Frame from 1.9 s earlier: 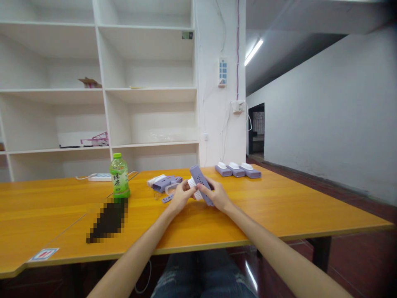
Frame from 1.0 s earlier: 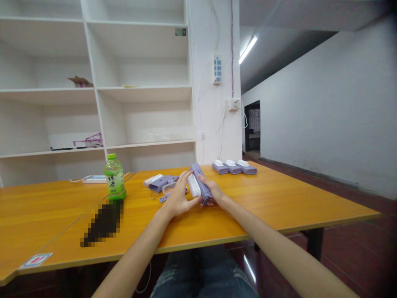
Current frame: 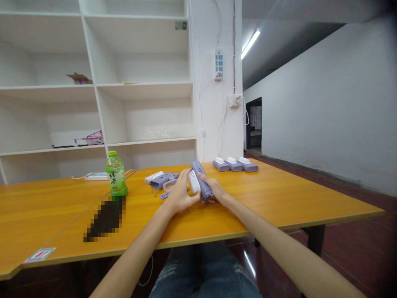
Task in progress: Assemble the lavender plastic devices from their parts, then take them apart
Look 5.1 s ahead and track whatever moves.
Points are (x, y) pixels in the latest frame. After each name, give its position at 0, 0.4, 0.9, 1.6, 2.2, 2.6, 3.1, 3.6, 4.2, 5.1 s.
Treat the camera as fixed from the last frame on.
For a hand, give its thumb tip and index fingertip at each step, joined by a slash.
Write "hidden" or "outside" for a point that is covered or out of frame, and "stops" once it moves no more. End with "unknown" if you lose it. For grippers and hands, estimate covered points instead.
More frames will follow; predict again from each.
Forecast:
white brush attachment: (194, 182) (192, 182) (191, 183) (192, 182) (189, 184) (189, 184) (190, 186) (186, 185) (192, 187) (182, 183)
left hand: (200, 194)/(196, 170) (200, 194)/(195, 170) (199, 192)/(193, 170) (199, 191)/(193, 169) (197, 181)/(197, 178) (195, 180)/(195, 177) (196, 181)/(196, 178) (196, 180)/(195, 177) (195, 193)/(198, 183) (187, 183)/(189, 172)
right hand: (200, 174)/(198, 188) (199, 174)/(196, 187) (198, 174)/(196, 188) (199, 174)/(196, 187) (196, 180)/(194, 179) (195, 179)/(193, 178) (194, 181)/(194, 178) (194, 180)/(193, 178) (206, 170)/(200, 182) (205, 175)/(202, 175)

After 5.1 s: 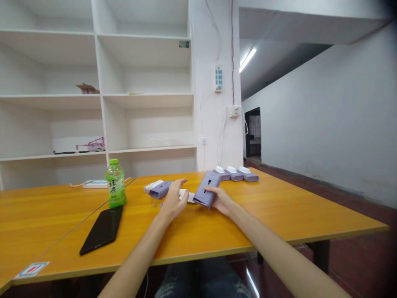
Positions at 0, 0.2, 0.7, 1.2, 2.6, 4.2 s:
lavender plastic device body: (207, 188) (209, 190) (194, 189) (205, 200) (203, 197) (204, 202)
left hand: (187, 193)/(189, 181) (210, 209)/(201, 185) (188, 203)/(188, 184) (203, 214)/(200, 193) (200, 211)/(201, 189) (213, 217)/(210, 193)
right hand: (205, 185)/(202, 184) (207, 183)/(204, 183) (210, 184)/(206, 187) (215, 193)/(212, 194) (216, 193)/(212, 196) unknown

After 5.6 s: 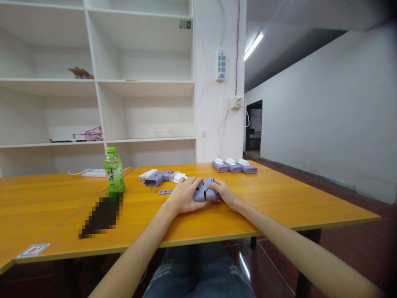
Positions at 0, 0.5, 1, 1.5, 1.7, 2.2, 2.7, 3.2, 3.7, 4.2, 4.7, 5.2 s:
lavender plastic device body: (200, 192) (193, 192) (193, 194) (191, 194) (185, 191) (170, 184) stops
lavender oval end cap: hidden (213, 189) (217, 195) (217, 195) (220, 194) (224, 190) (229, 187) (229, 187) (229, 187) (229, 187) (228, 185) (220, 188)
thin lavender plastic plate: hidden hidden hidden hidden hidden (199, 191) (198, 194) (196, 191) (195, 194) (193, 194) (186, 192) (177, 190)
left hand: (209, 205)/(205, 181) (189, 184)/(184, 184) (189, 185)/(184, 184) (187, 187)/(184, 183) (179, 180)/(179, 180) (167, 178)/(162, 176) (201, 202)/(201, 182) (201, 191)/(200, 193) (194, 182)/(199, 194) (195, 181)/(194, 199) (193, 184)/(189, 195) (185, 187)/(184, 185)

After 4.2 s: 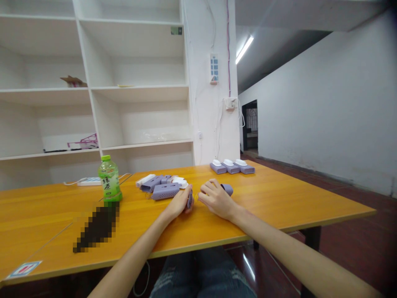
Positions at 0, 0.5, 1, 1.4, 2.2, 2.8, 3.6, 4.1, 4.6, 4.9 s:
lavender oval end cap: (227, 190) (225, 188) (217, 190) (210, 195) (201, 201) (208, 194) (189, 184) stops
thin lavender plastic plate: (189, 199) (182, 195) (176, 192) (172, 189) stops
metal wire spring: (197, 199) (197, 195) (199, 197) (199, 199) (190, 197) (185, 196) (178, 193) (175, 191) stops
lavender device with white brush: (218, 167) (218, 167) (218, 167) (218, 167) (218, 167) (218, 167) (218, 167) (216, 165) (216, 163) (214, 174)
left hand: (192, 185)/(192, 204) (190, 188)/(187, 199) (183, 191)/(182, 190) (205, 206)/(202, 198) (196, 204)/(197, 209) (188, 195)/(191, 196) (191, 196)/(193, 195) (196, 198)/(198, 203) (193, 200)/(197, 202) (194, 199)/(199, 195)
right hand: (201, 197)/(201, 200) (201, 197)/(200, 195) (208, 190)/(212, 187) (203, 207)/(201, 188) (196, 216)/(193, 196) (201, 206)/(200, 186) (213, 189)/(208, 185) (216, 174)/(218, 169) (214, 171)/(215, 166) (221, 185)/(220, 174)

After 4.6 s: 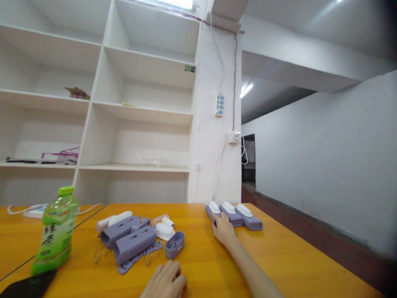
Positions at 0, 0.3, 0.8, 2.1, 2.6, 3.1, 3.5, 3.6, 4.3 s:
lavender device with white brush: (215, 213) (214, 242) (199, 287) outside outside outside (192, 296) (190, 294) (187, 297)
clear plastic cap: hidden hidden (181, 296) outside outside outside outside stops
small white roller head: hidden hidden hidden outside (183, 292) (178, 291) outside outside hidden
left hand: (177, 286)/(182, 290) (178, 297)/(188, 285) outside/(184, 272) outside/(183, 281) (147, 279)/(156, 250) (134, 288)/(153, 243) outside/(183, 259) outside/(183, 259) outside/(185, 267)
right hand: (212, 223)/(213, 216) (223, 261)/(222, 238) outside/(195, 255) outside/(195, 270) (198, 284)/(214, 242) (190, 288)/(202, 238) (183, 284)/(199, 234) (180, 282)/(207, 235) (179, 274)/(202, 245)

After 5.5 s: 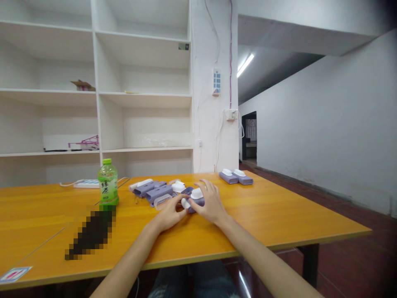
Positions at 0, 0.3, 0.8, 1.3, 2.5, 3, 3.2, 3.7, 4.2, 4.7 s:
lavender device with white brush: (197, 199) (196, 199) (195, 200) (195, 201) (197, 197) (194, 195) (189, 196) (189, 195) (193, 202) (192, 203)
small white roller head: (185, 204) (186, 204) (185, 204) (186, 205) (176, 196) (161, 200) stops
left hand: (188, 210)/(191, 199) (188, 211)/(191, 198) (190, 208)/(190, 198) (190, 210)/(190, 199) (170, 206)/(181, 194) (190, 203)/(188, 186) (190, 206)/(185, 182) (184, 203)/(187, 182) (187, 210)/(194, 187) (188, 212)/(192, 197)
right hand: (192, 200)/(196, 184) (190, 210)/(195, 188) (191, 213)/(195, 188) (191, 213)/(194, 188) (199, 203)/(206, 181) (193, 208)/(198, 180) (192, 207)/(187, 185) (189, 206)/(199, 174) (192, 210)/(191, 186) (196, 204)/(189, 191)

